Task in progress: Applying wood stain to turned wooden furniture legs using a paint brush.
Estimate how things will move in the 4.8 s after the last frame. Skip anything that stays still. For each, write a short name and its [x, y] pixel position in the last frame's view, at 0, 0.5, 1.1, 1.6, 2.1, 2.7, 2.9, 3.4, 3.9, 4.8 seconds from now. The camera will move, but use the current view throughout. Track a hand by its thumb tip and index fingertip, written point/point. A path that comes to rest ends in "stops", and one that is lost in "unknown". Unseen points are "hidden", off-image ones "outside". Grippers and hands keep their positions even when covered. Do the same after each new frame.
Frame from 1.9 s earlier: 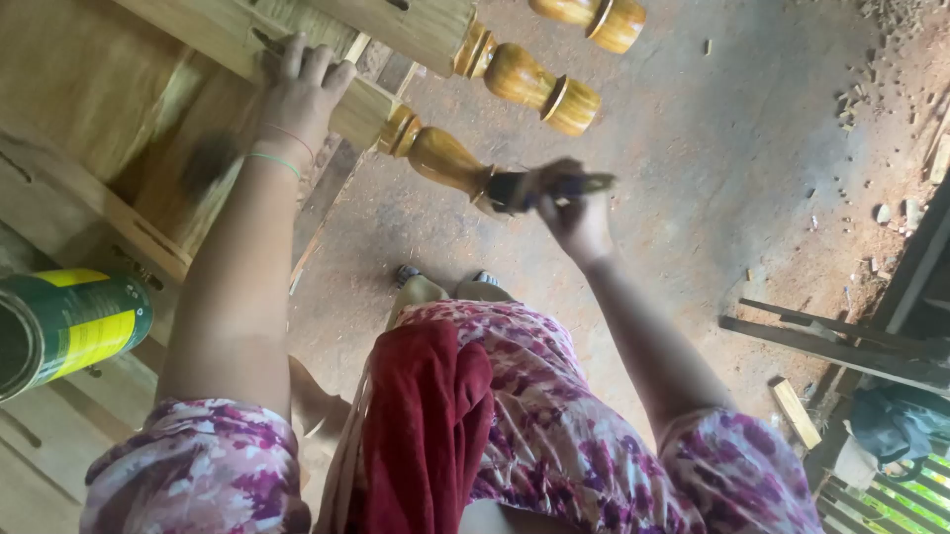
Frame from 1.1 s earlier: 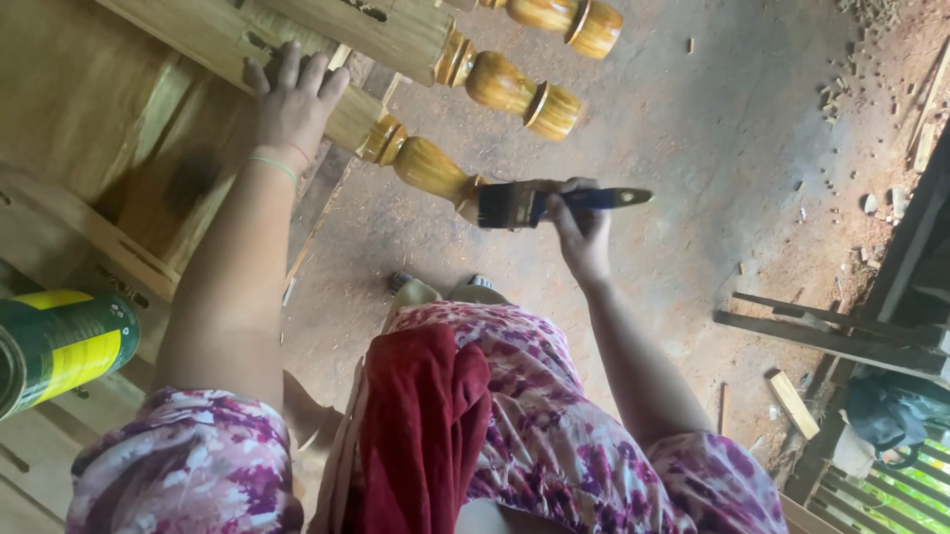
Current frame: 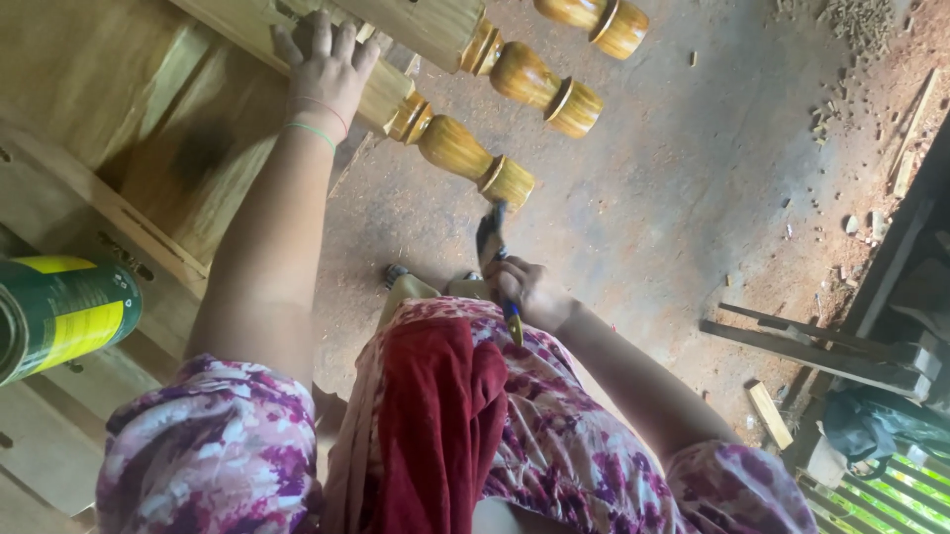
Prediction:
blue-handled paint brush: [499, 267] [487, 227] [438, 230] [462, 208] [482, 178] [497, 191] [476, 208] [516, 193] [501, 236] [663, 202]
turned wooden leg with stained foot: [349, 77] [359, 75] [362, 74] [369, 74] [368, 76] [373, 72] [370, 75] stops
right hand: [485, 285]/[491, 277] [474, 246]/[478, 245] [430, 249]/[434, 251] [454, 221]/[451, 223] [452, 189]/[457, 186] [472, 209]/[478, 194] [456, 233]/[462, 221] [500, 196]/[511, 180] [476, 260]/[488, 246] [682, 200]/[673, 191]

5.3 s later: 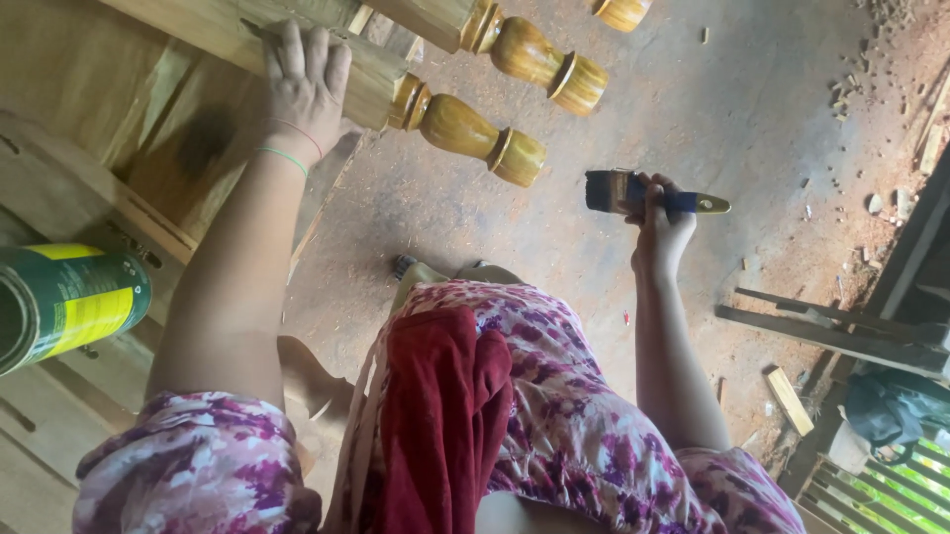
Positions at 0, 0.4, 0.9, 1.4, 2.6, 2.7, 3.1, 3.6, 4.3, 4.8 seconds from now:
blue-handled paint brush: [647, 196] [644, 194] [560, 165] [518, 197] [445, 114] [437, 105] [435, 77] [428, 123] [462, 105] [485, 124]
turned wooden leg with stained foot: [344, 77] [331, 96] [324, 92] [319, 92] [308, 98] [307, 98] [310, 101] [313, 93] [312, 88] [321, 83]
left hand: [357, 126]/[333, 51] [320, 131]/[344, 44] [294, 110]/[325, 59] [305, 109]/[322, 65] [302, 112]/[313, 83] [302, 107]/[310, 83] [301, 108]/[315, 83] [306, 88]/[315, 83] [285, 121]/[313, 77] [289, 114]/[316, 68]
right hand: [656, 186]/[654, 177] [642, 188]/[641, 182] [563, 157]/[580, 141] [508, 209]/[517, 204] [448, 97]/[456, 90] [438, 73]/[450, 72] [416, 68]/[435, 75] [423, 113]/[433, 103] [470, 82]/[483, 73] [502, 99]/[510, 95]

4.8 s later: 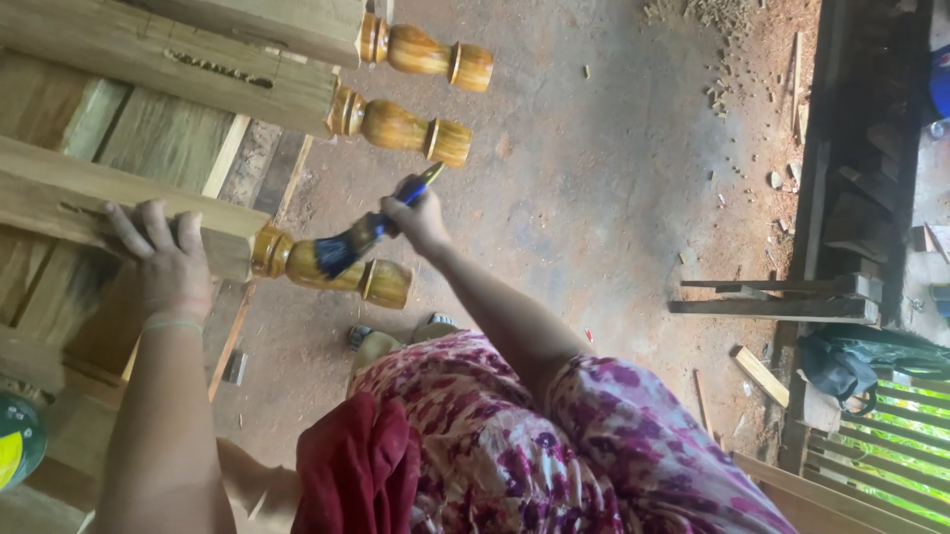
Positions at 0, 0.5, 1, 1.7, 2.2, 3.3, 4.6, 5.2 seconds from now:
blue-handled paint brush: [374, 227] [362, 221] [324, 240] [394, 214] [359, 248] [390, 255] [392, 229] [394, 234]
turned wooden leg with stained foot: [203, 234] [208, 234] [205, 249] [204, 260] [202, 264] [197, 264] [200, 250] [192, 273]
left hand: [178, 271]/[194, 224] [188, 263]/[197, 230] [193, 271]/[203, 243] [186, 271]/[192, 256] [179, 271]/[186, 260] [167, 276]/[176, 267] [195, 288]/[159, 225] [176, 294]/[147, 264]
right hand: [383, 202]/[390, 196] [368, 192]/[374, 184] [320, 218]/[326, 212] [385, 206]/[389, 196] [340, 237]/[349, 237] [385, 227]/[390, 219] [396, 205]/[403, 202] [387, 223]/[396, 219]

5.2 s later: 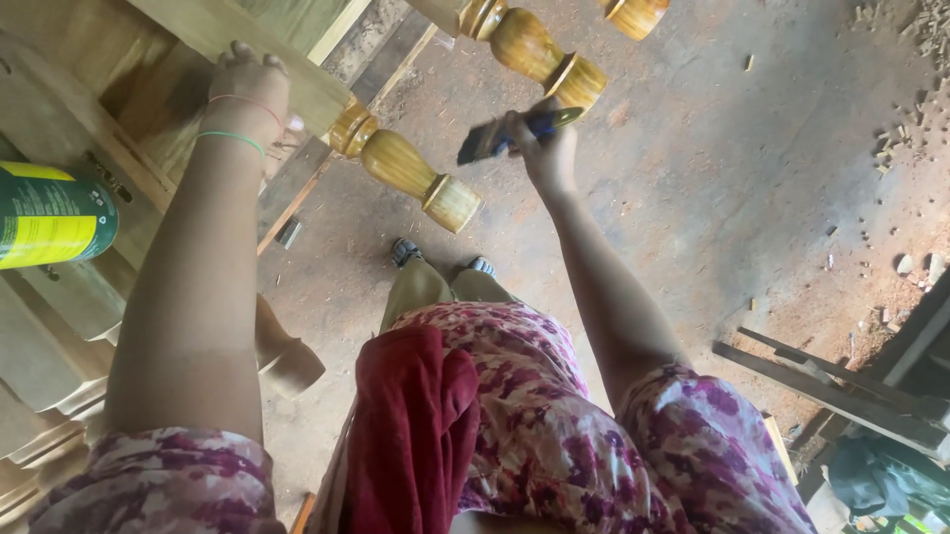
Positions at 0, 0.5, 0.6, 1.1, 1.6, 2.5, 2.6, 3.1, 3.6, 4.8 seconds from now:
blue-handled paint brush: [514, 133] [404, 198] [446, 183] [531, 156] [431, 245] [486, 148] [484, 142] [486, 140] [428, 239] [481, 175]
left hand: [278, 102]/[263, 59] [266, 69]/[224, 43] [274, 90]/[235, 43] [282, 115]/[255, 50] [285, 116]/[256, 54] [283, 121]/[257, 55] [279, 120]/[257, 55] [260, 73]/[219, 39] [276, 105]/[250, 39] [287, 106]/[264, 44]
right hand: [512, 118]/[523, 118] [411, 207]/[402, 199] [443, 187]/[446, 182] [519, 158]/[521, 141] [425, 273]/[421, 261] [494, 129]/[498, 124] [495, 116]/[499, 111] [483, 140]/[487, 126] [446, 226]/[434, 241] [489, 170]/[479, 184]

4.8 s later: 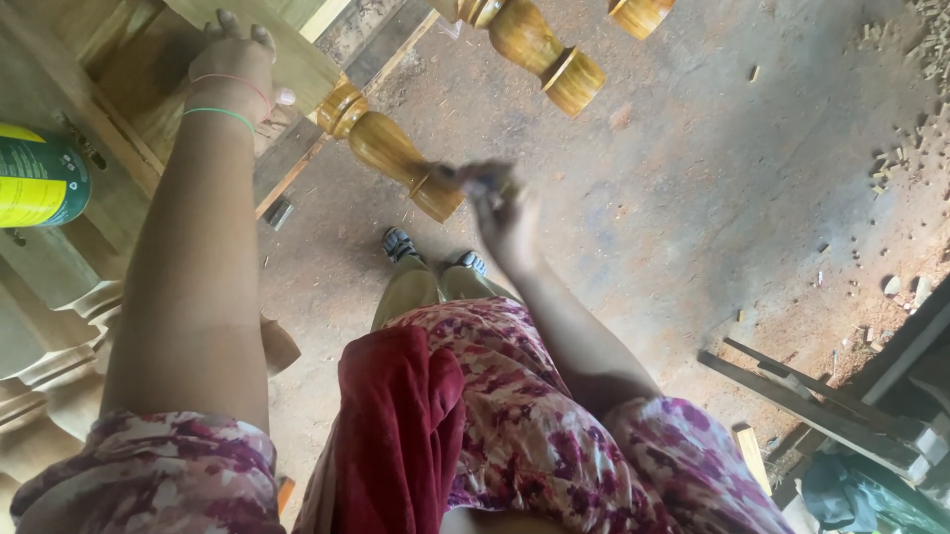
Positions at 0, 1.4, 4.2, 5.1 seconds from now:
blue-handled paint brush: [472, 179] [450, 131] hidden [613, 289]
turned wooden leg with stained foot: [289, 64] [300, 65] outside outside
left hand: [280, 91]/[259, 25] [301, 101]/[276, 34] outside [215, 315]/[114, 314]
right hand: [480, 175]/[469, 188] [461, 114]/[472, 104] [609, 316]/[613, 319] [613, 278]/[622, 280]

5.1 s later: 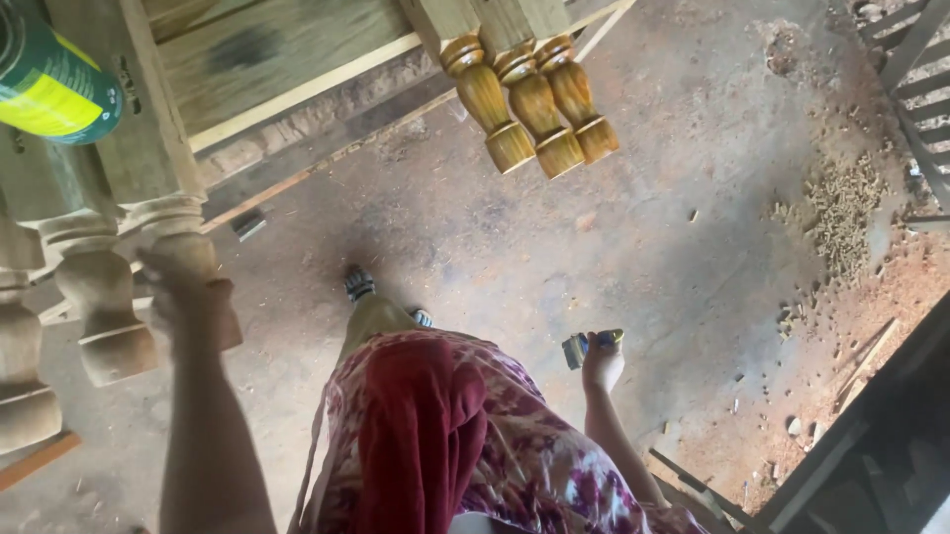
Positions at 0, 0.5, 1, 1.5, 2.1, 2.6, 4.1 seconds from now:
blue-handled paint brush: [591, 346] [606, 391] [599, 383] [578, 393] [552, 421] [622, 269] outside
green and yellow stain can: [52, 82] [52, 82] [59, 70] outside outside outside outside
unstained turned wooden leg: [137, 96] [167, 92] [176, 79] [176, 79] [176, 79] [176, 79] [319, 13]
left hand: [223, 280]/[131, 252] [246, 244]/[243, 221] [165, 106]/outside outside outside [392, 28]/outside [409, 120]/[412, 107]
right hand: [592, 335]/[599, 340] [612, 376]/[619, 383] [603, 371]/[610, 381] [584, 381]/[592, 392] [558, 407]/[562, 422] [643, 268]/[658, 275] outside

